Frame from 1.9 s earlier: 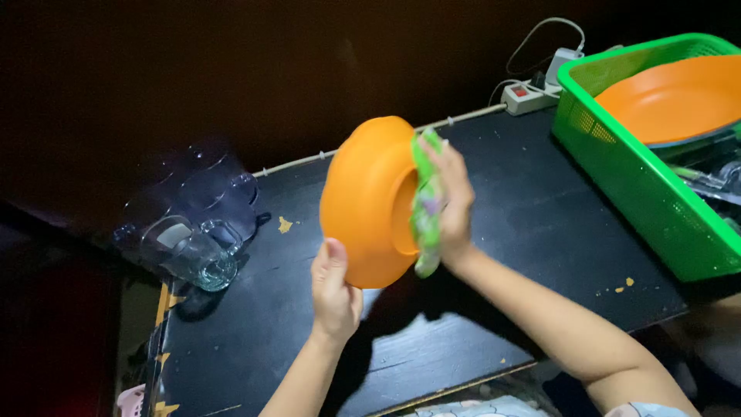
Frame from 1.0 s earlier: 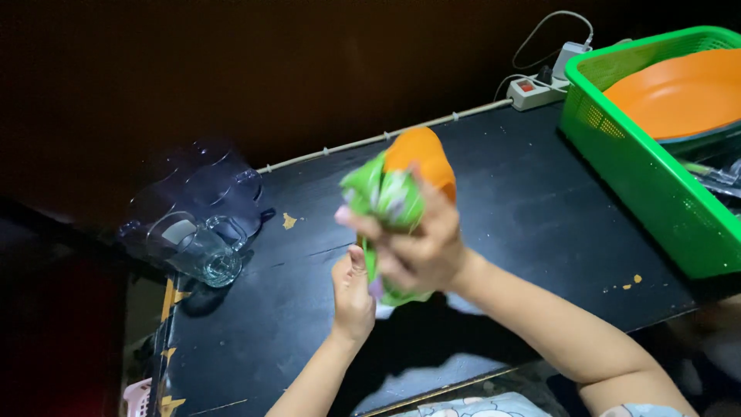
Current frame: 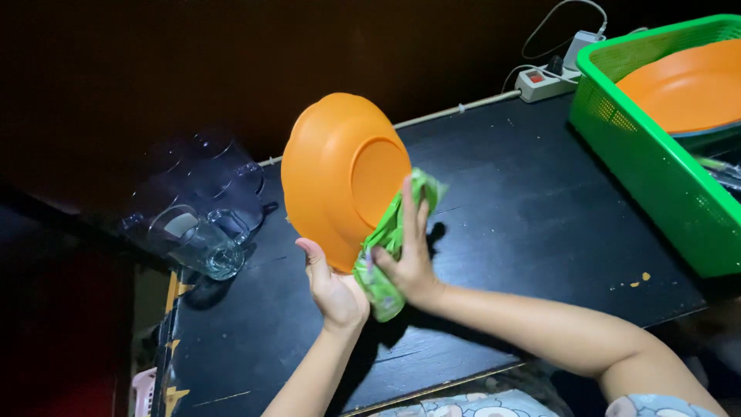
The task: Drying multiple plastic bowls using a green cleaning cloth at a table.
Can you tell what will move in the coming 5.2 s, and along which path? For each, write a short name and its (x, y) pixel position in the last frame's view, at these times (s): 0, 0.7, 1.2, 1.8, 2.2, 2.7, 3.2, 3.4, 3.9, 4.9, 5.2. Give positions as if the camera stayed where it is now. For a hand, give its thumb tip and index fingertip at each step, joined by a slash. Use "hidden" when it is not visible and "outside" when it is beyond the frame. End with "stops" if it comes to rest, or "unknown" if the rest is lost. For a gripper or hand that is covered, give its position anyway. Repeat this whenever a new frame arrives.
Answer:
orange plastic bowl: (345, 182) (367, 196) (419, 233) (414, 228) (403, 222) (372, 202) (350, 195) (373, 212) (381, 178) (365, 171) (410, 212)
green and pink cleaning cloth: (390, 241) (380, 241) (374, 199) (355, 223) (406, 170) (397, 166) (364, 264) (464, 193) (365, 211) (374, 221) (444, 125)
left hand: (297, 243)/(321, 208) (303, 210)/(337, 188) (341, 220)/(367, 205) (337, 223)/(353, 198) (348, 231)/(356, 202) (318, 231)/(333, 204) (259, 216)/(299, 183) (288, 212)/(304, 181) (323, 223)/(338, 203) (314, 234)/(341, 212) (366, 258)/(391, 242)
right hand: (371, 241)/(411, 185) (376, 261)/(367, 236) (385, 211)/(395, 160) (361, 259)/(344, 213) (408, 186)/(414, 134) (406, 197)/(388, 149) (380, 264)/(345, 245) (482, 174)/(446, 188) (353, 266)/(352, 240) (370, 245)/(366, 241) (450, 155)/(429, 136)

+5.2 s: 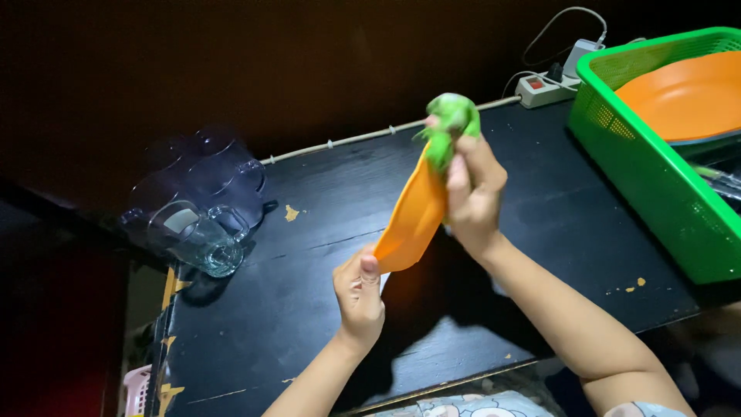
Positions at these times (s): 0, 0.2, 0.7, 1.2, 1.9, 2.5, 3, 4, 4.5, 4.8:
orange plastic bowl: (413, 214) (407, 194) (408, 212) (440, 222) (414, 212) (408, 192) (425, 218) (350, 192) (385, 222) (346, 177)
green and pink cleaning cloth: (449, 129) (414, 193) (454, 143) (485, 146) (416, 183) (395, 211) (434, 189) (389, 207) (429, 157) (412, 213)
left hand: (369, 259)/(394, 244) (362, 248)/(387, 253) (363, 251)/(390, 241) (415, 265)/(414, 248) (405, 260)/(411, 251) (395, 261)/(397, 254) (390, 276)/(413, 251) (299, 232)/(319, 203) (338, 261)/(353, 286) (288, 238)/(310, 206)
right hand: (455, 158)/(434, 139) (407, 236)/(397, 220) (446, 181)/(438, 154) (485, 145)/(481, 152) (420, 218)/(419, 201) (374, 256)/(370, 242) (423, 221)/(429, 225) (392, 233)/(385, 195) (433, 156)/(406, 146) (426, 189)/(395, 190)

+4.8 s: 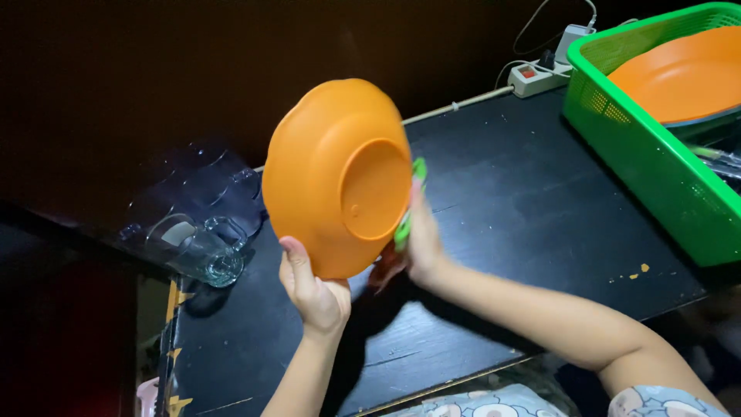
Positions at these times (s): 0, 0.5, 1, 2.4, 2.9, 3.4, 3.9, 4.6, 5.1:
orange plastic bowl: (337, 178) (364, 195) (397, 224) (333, 160) (324, 165) (310, 169) stops
orange plastic bowl: (683, 76) (683, 76) (683, 76) (683, 76) (683, 76) (683, 76) (715, 73) (685, 81) (448, 181)
green and pink cleaning cloth: (409, 211) (379, 233) (361, 197) (404, 190) (552, 90) (665, 120) (679, 115) (708, 72) (445, 226)
left hand: (283, 243)/(304, 209) (298, 210)/(340, 188) (329, 220)/(347, 196) (281, 184)/(292, 169) (288, 189)/(276, 189) (348, 226)/(309, 225) (364, 242)/(348, 226) (364, 243)/(365, 229) (332, 193)/(394, 183)
right hand: (421, 186)/(391, 189) (388, 235)/(376, 224) (367, 243)/(364, 209) (411, 190)/(404, 182) (565, 86)/(564, 75) (672, 48)/(698, 29) (693, 127)/(694, 101) (719, 96)/(705, 79) (488, 209)/(492, 193)

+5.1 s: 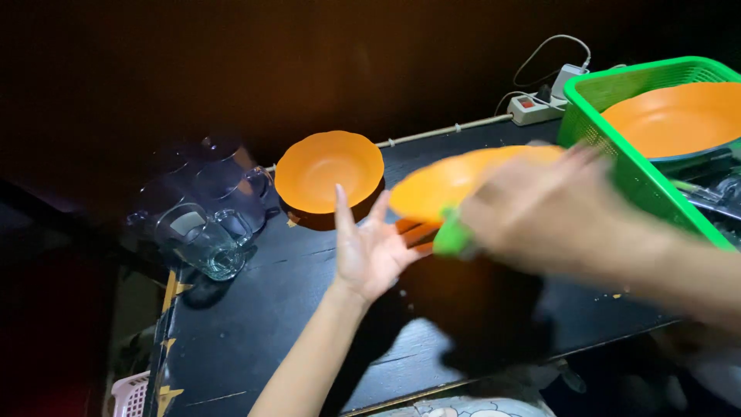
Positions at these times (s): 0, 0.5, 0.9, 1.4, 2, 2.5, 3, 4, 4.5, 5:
orange plastic bowl: (477, 183) (376, 198) (388, 210) (408, 216) (401, 218) (386, 208) (414, 221) (367, 200) (349, 191) (374, 203)
green and pink cleaning cloth: (453, 234) (372, 154) (346, 206) (350, 205) (347, 216) (365, 181) (390, 164) (378, 172) (349, 194) (336, 209)
left hand: (346, 196)/(405, 191) (316, 208)/(332, 194) (324, 211)/(332, 192) (349, 225)/(352, 205) (340, 218)/(355, 201) (317, 214)/(334, 194) (343, 220)/(358, 204) (317, 219)/(321, 193) (302, 219)/(311, 193) (321, 215)/(337, 196)
right hand: (494, 220)/(498, 205) (367, 172)/(365, 131) (353, 232)/(342, 185) (356, 230)/(353, 178) (368, 226)/(353, 194) (365, 222)/(355, 182) (378, 201)/(376, 156) (376, 222)/(373, 158) (363, 236)/(336, 188) (347, 251)/(331, 199)

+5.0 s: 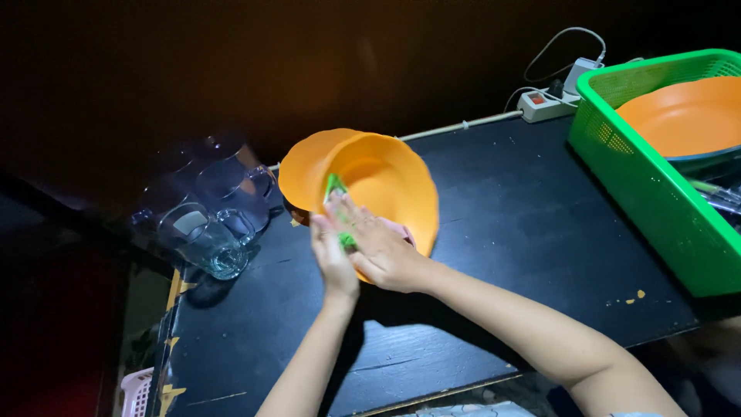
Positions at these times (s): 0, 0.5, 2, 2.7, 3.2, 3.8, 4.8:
orange plastic bowl: (377, 206) (422, 232) (373, 208) (348, 195) (371, 207) (371, 207) (408, 223)
green and pink cleaning cloth: (339, 212) (380, 184) (334, 221) (331, 227) (347, 225) (334, 216) (391, 172)
left hand: (324, 218)/(341, 198) (362, 224)/(371, 202) (302, 217)/(326, 198) (284, 216)/(308, 202) (304, 220)/(319, 203) (303, 217)/(325, 206) (345, 219)/(357, 205)
right hand: (350, 254)/(334, 202) (372, 213)/(378, 162) (347, 250)/(343, 205) (347, 254)/(327, 212) (350, 248)/(342, 226) (348, 253)/(338, 230) (379, 213)/(372, 192)

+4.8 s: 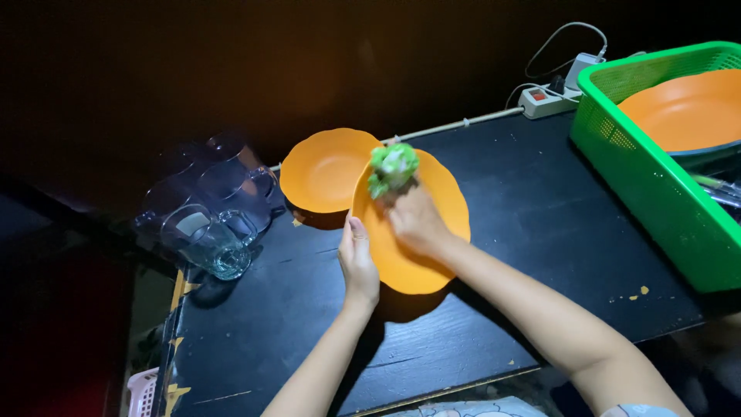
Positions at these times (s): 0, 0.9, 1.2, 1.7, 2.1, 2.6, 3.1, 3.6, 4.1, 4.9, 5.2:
orange plastic bowl: (410, 221) (348, 194) (411, 220) (379, 203) (352, 198) (396, 215) (375, 203) (362, 197) (352, 198) (422, 228) (393, 210)
green and pink cleaning cloth: (393, 170) (335, 223) (409, 158) (394, 166) (341, 222) (354, 202) (381, 192) (379, 192) (375, 203) (394, 188) (348, 222)
left hand: (347, 217)/(359, 203) (283, 214)/(307, 193) (351, 218)/(362, 211) (327, 215)/(337, 198) (290, 212)/(311, 192) (323, 214)/(346, 197) (303, 212)/(331, 191) (302, 210)/(322, 193) (292, 214)/(314, 195) (356, 219)/(363, 202) (331, 217)/(348, 197)
right hand: (381, 211)/(374, 190) (349, 249)/(331, 218) (386, 199)/(382, 170) (388, 196)/(379, 160) (348, 247)/(332, 219) (368, 225)/(365, 216) (398, 183)/(403, 140) (390, 206)/(377, 173) (386, 217)/(368, 190) (379, 213)/(380, 179) (351, 246)/(341, 211)

